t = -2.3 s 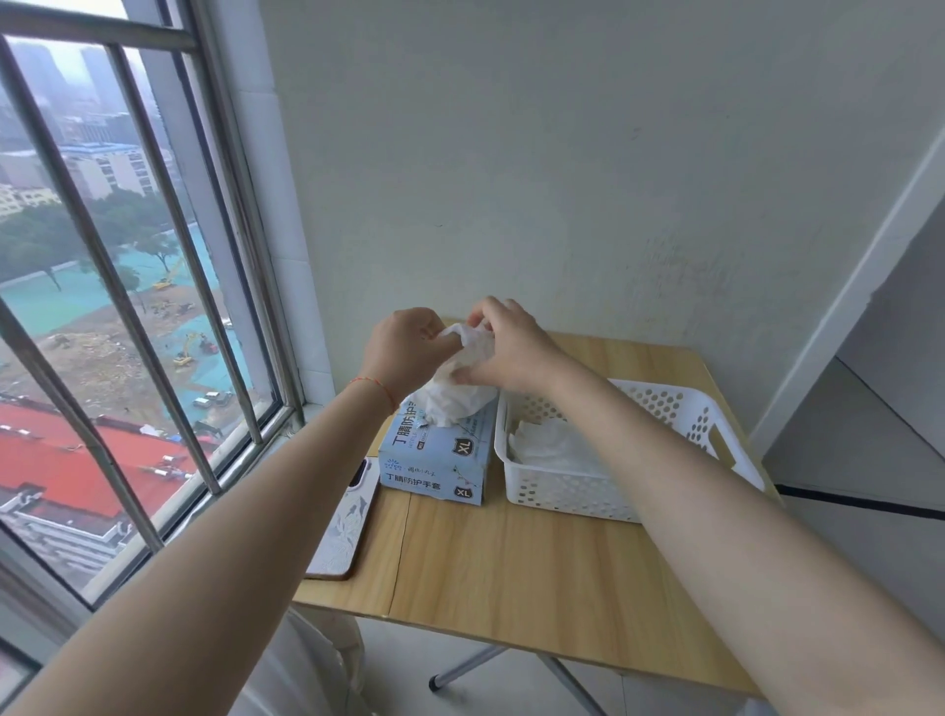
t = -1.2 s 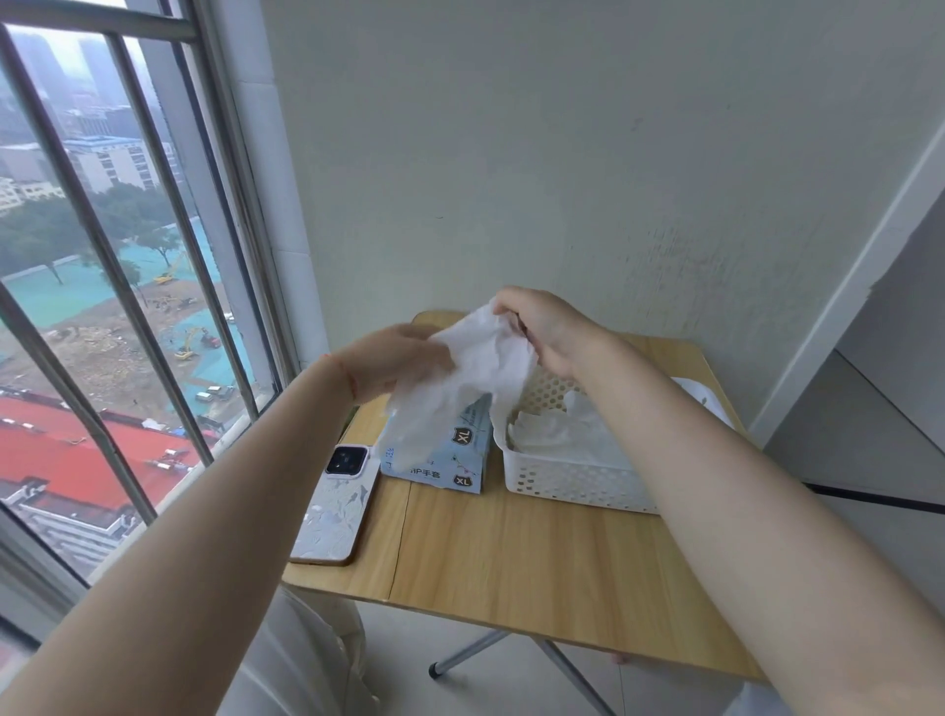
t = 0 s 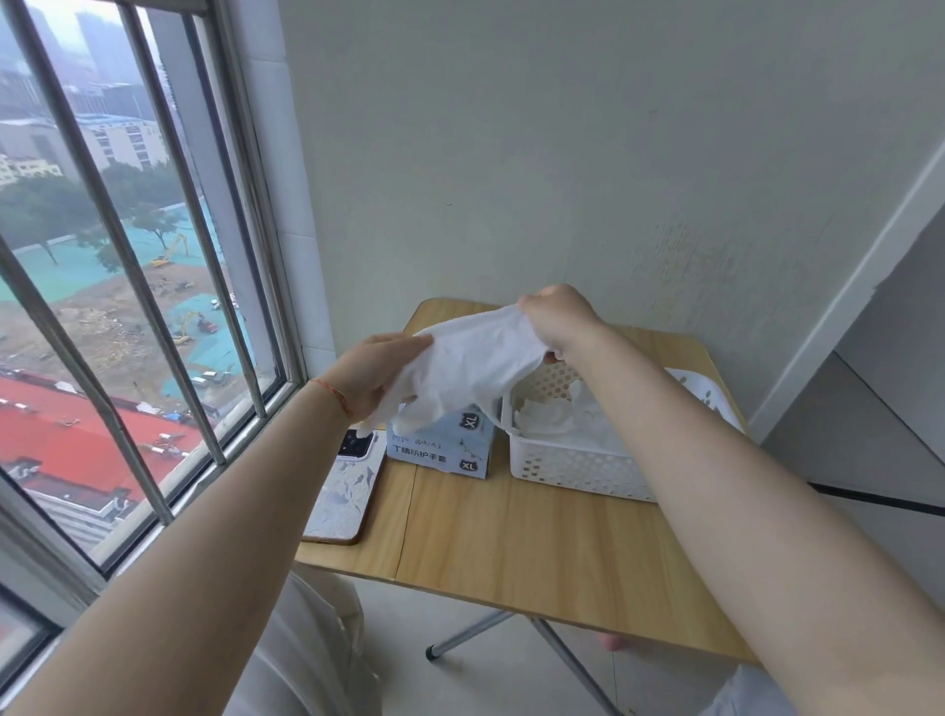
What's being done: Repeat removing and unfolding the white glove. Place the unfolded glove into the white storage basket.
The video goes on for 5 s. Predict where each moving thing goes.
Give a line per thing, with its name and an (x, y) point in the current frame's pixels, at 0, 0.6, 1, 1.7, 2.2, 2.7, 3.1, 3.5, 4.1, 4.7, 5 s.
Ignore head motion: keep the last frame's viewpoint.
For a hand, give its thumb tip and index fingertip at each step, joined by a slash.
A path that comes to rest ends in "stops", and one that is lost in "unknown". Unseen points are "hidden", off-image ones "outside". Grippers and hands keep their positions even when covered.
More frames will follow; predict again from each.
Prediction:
white disposable glove: (465, 365) (641, 404) (679, 411) (591, 412) stops
white disposable glove: hidden hidden hidden hidden (474, 344) (457, 347) (461, 355) (470, 326) (463, 309) (490, 385) (505, 372)
left hand: (431, 342)/(437, 359) (563, 376)/(545, 386) (572, 378)/(579, 371) (600, 397)/(580, 388) (442, 328)/(444, 333) (457, 347)/(452, 330) (457, 345)/(454, 349) (446, 348)/(441, 334) (411, 254)/(422, 261) (480, 341)/(495, 319) (481, 379)/(485, 381)
right hand: (529, 302)/(535, 314) (649, 390)/(645, 396) (679, 407)/(682, 362) (676, 395)/(671, 359) (510, 329)/(504, 331) (475, 326)/(478, 329) (472, 355)/(477, 360) (489, 275)/(494, 303) (476, 320)/(487, 313) (504, 309)/(510, 315) (513, 288)/(536, 289)

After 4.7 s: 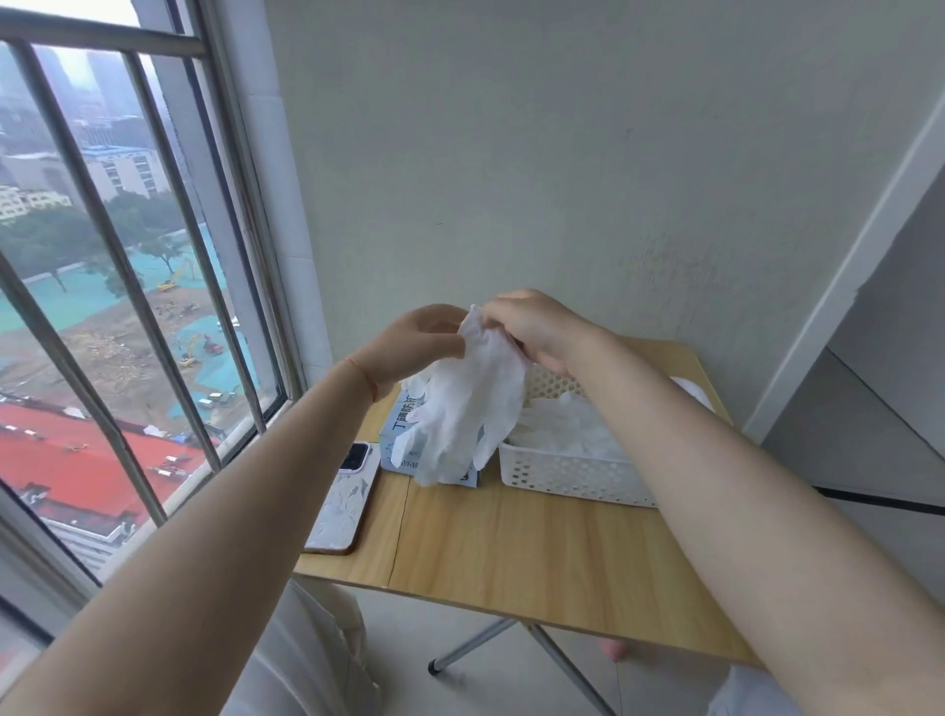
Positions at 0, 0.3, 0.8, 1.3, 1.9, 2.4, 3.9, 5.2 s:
white disposable glove: (472, 396) (487, 383) (504, 388) (613, 421) (629, 432) (544, 421) stops
white disposable glove: hidden hidden hidden hidden hidden hidden (453, 362) (459, 318)
left hand: (464, 353)/(480, 332) (468, 390)/(473, 392) (476, 359)/(467, 374) (579, 392)/(569, 399) (591, 459)/(575, 410) (441, 345)/(433, 328) (437, 342)/(439, 348) (440, 339)/(436, 332)
right hand: (486, 323)/(491, 328) (495, 302)/(516, 302) (562, 371)/(553, 364) (670, 405)/(688, 378) (672, 413)/(674, 381) (522, 356)/(518, 357) (465, 343)/(468, 352) (468, 267)/(472, 265)

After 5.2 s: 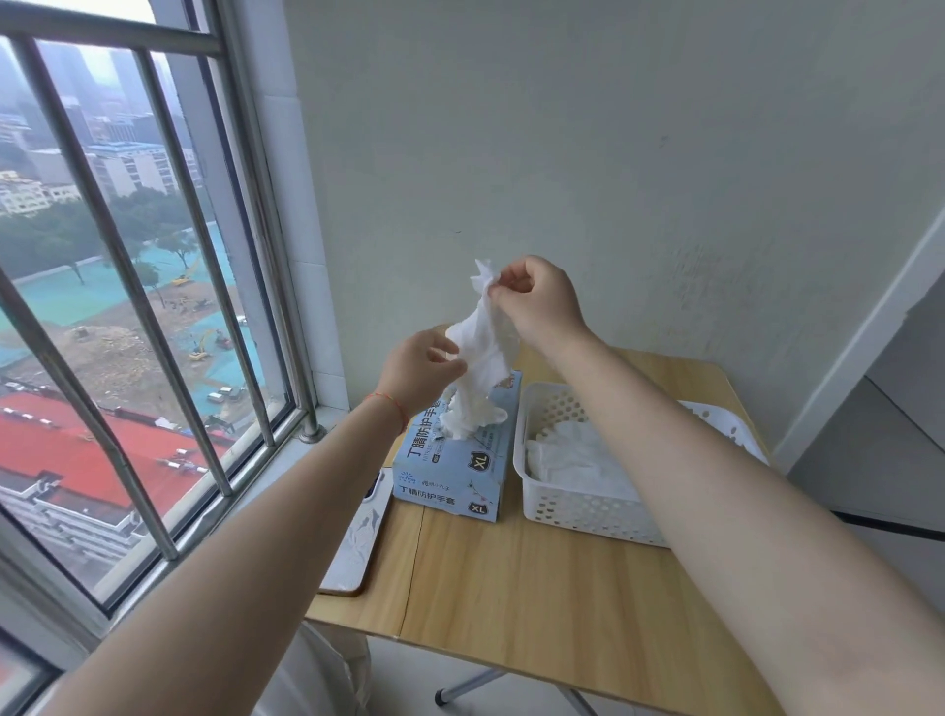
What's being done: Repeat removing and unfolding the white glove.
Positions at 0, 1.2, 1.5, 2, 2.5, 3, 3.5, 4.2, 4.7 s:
white disposable glove: (481, 340) (468, 381) (428, 374) (436, 339) (471, 371) (490, 432) (472, 436) (494, 467) (485, 447)
left hand: (461, 361)/(456, 352) (433, 370)/(438, 372) (376, 352)/(385, 339) (392, 326)/(398, 309) (444, 326)/(443, 334) (482, 367)/(494, 372) (447, 384)/(434, 392) (493, 406)/(502, 388) (487, 408)/(467, 403)
right hand: (494, 285)/(499, 283) (495, 347)/(488, 328) (508, 374)/(487, 368) (487, 335)/(497, 316) (480, 347)/(497, 362) (510, 345)/(510, 365) (503, 371)/(509, 387) (497, 355)/(510, 366) (521, 341)/(513, 353)

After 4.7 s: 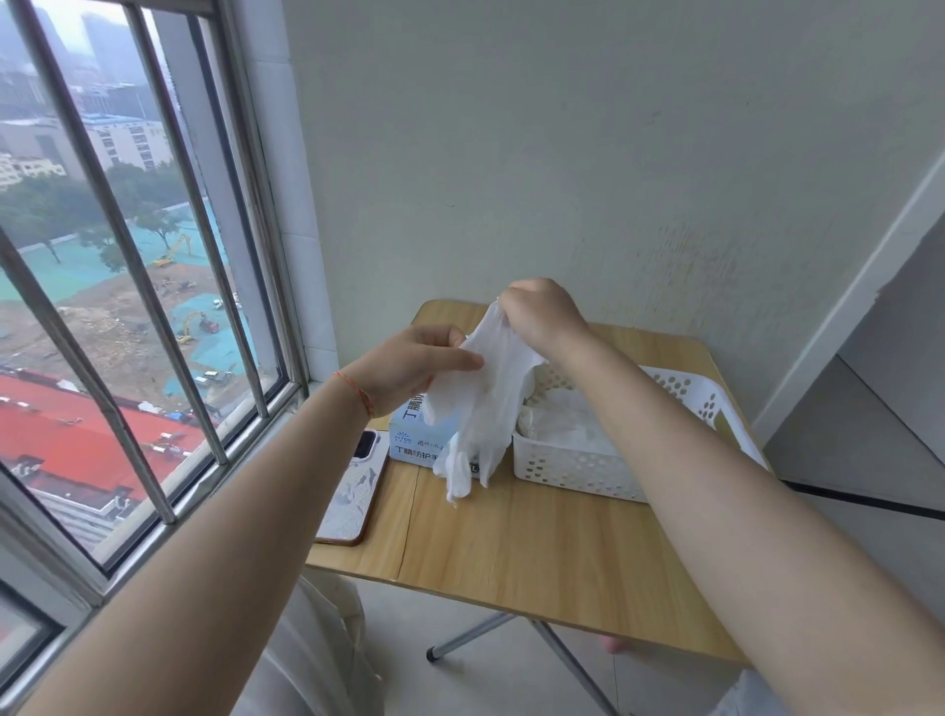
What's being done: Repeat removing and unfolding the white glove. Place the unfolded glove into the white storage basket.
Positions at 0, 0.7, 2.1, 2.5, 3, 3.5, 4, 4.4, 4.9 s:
white disposable glove: (481, 387) (449, 373) (692, 430) (583, 415) stops
white disposable glove: hidden hidden hidden hidden (513, 367) (476, 348) (483, 334) (482, 301) (523, 346)
left hand: (481, 367)/(461, 362) (431, 362)/(439, 357) (626, 410)/(615, 404) (582, 437)/(580, 416) (479, 364)/(471, 365) (460, 340)/(454, 341) (439, 307)/(440, 313) (462, 254)/(454, 267) (524, 322)/(528, 323)
right hand: (513, 305)/(506, 315) (519, 308)/(521, 297) (691, 409)/(702, 370) (687, 411)/(695, 378) (525, 355)/(521, 360) (468, 349)/(484, 340) (506, 299)/(529, 324) (452, 304)/(489, 255) (517, 279)/(526, 296)

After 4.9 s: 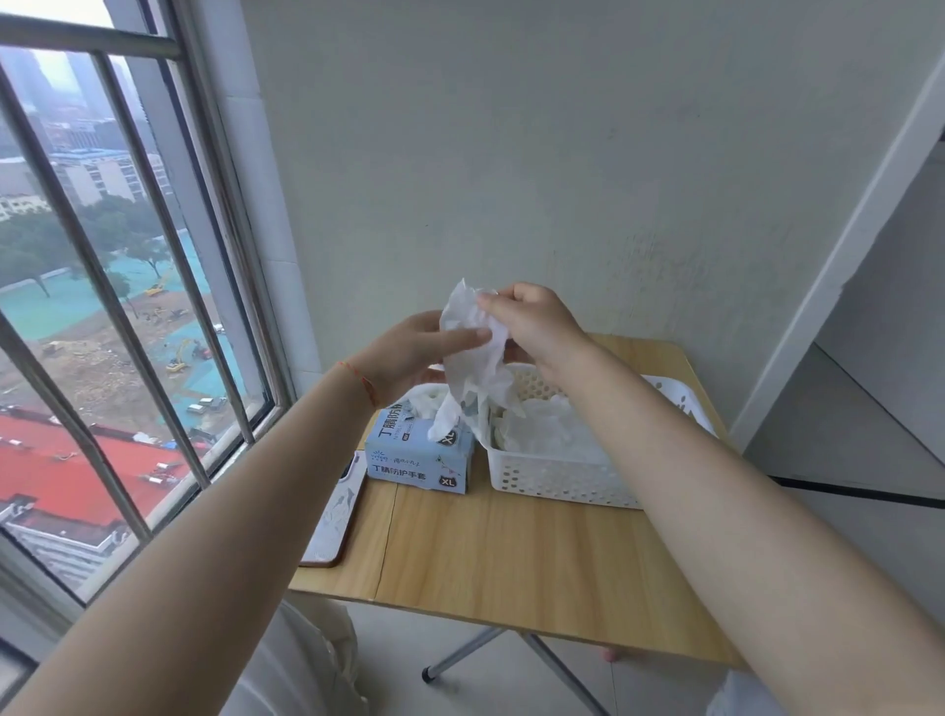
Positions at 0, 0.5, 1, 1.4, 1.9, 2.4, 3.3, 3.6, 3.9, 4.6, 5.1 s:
white disposable glove: (472, 362) (458, 400) (480, 410) (574, 417) (622, 432) (546, 428) stops
white disposable glove: hidden hidden hidden hidden hidden hidden (437, 357) (441, 332) (488, 343) (460, 360) (476, 364)
left hand: (486, 337)/(492, 337) (469, 358)/(472, 361) (453, 376)/(457, 386) (545, 364)/(545, 367) (588, 391)/(590, 379) (594, 414)/(570, 382) (436, 325)/(439, 328) (456, 293)/(447, 292) (452, 319)/(465, 329) (424, 333)/(415, 352) (471, 335)/(462, 340)
right hand: (478, 296)/(488, 311) (486, 323)/(496, 329) (525, 359)/(527, 360) (623, 381)/(622, 391) (663, 411)/(650, 383) (651, 404)/(636, 375) (445, 349)/(457, 329) (462, 304)/(464, 319) (483, 293)/(480, 302) (482, 324)/(483, 316) (501, 284)/(487, 292)

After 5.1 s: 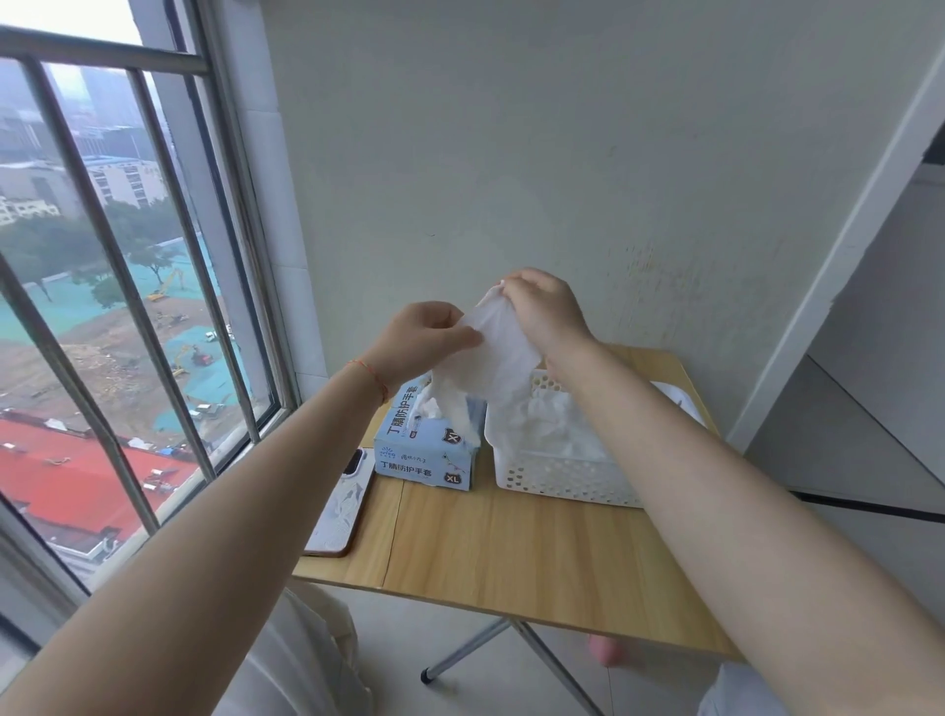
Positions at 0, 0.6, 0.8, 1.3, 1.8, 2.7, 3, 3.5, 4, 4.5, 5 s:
white disposable glove: (487, 359) (486, 389) (474, 390) (429, 389) (510, 398) (617, 419) stops
white disposable glove: hidden hidden hidden hidden hidden (449, 394) (449, 394) (442, 370) (441, 340) (461, 346) (476, 387)
left hand: (479, 337)/(470, 342) (470, 358)/(482, 362) (459, 349)/(475, 360) (423, 367)/(419, 370) (505, 356)/(495, 366) (593, 413)/(579, 392) (455, 353)/(460, 359) (438, 380)/(430, 371) (424, 312)/(425, 316) (462, 282)/(450, 286) (460, 347)/(468, 359)
right hand: (507, 289)/(494, 297) (492, 305)/(485, 320) (475, 302)/(475, 321) (450, 303)/(459, 321) (561, 362)/(569, 372) (631, 392)/(624, 371) (478, 365)/(489, 373) (453, 331)/(454, 335) (477, 304)/(479, 307) (470, 297)/(486, 298) (492, 332)/(476, 305)

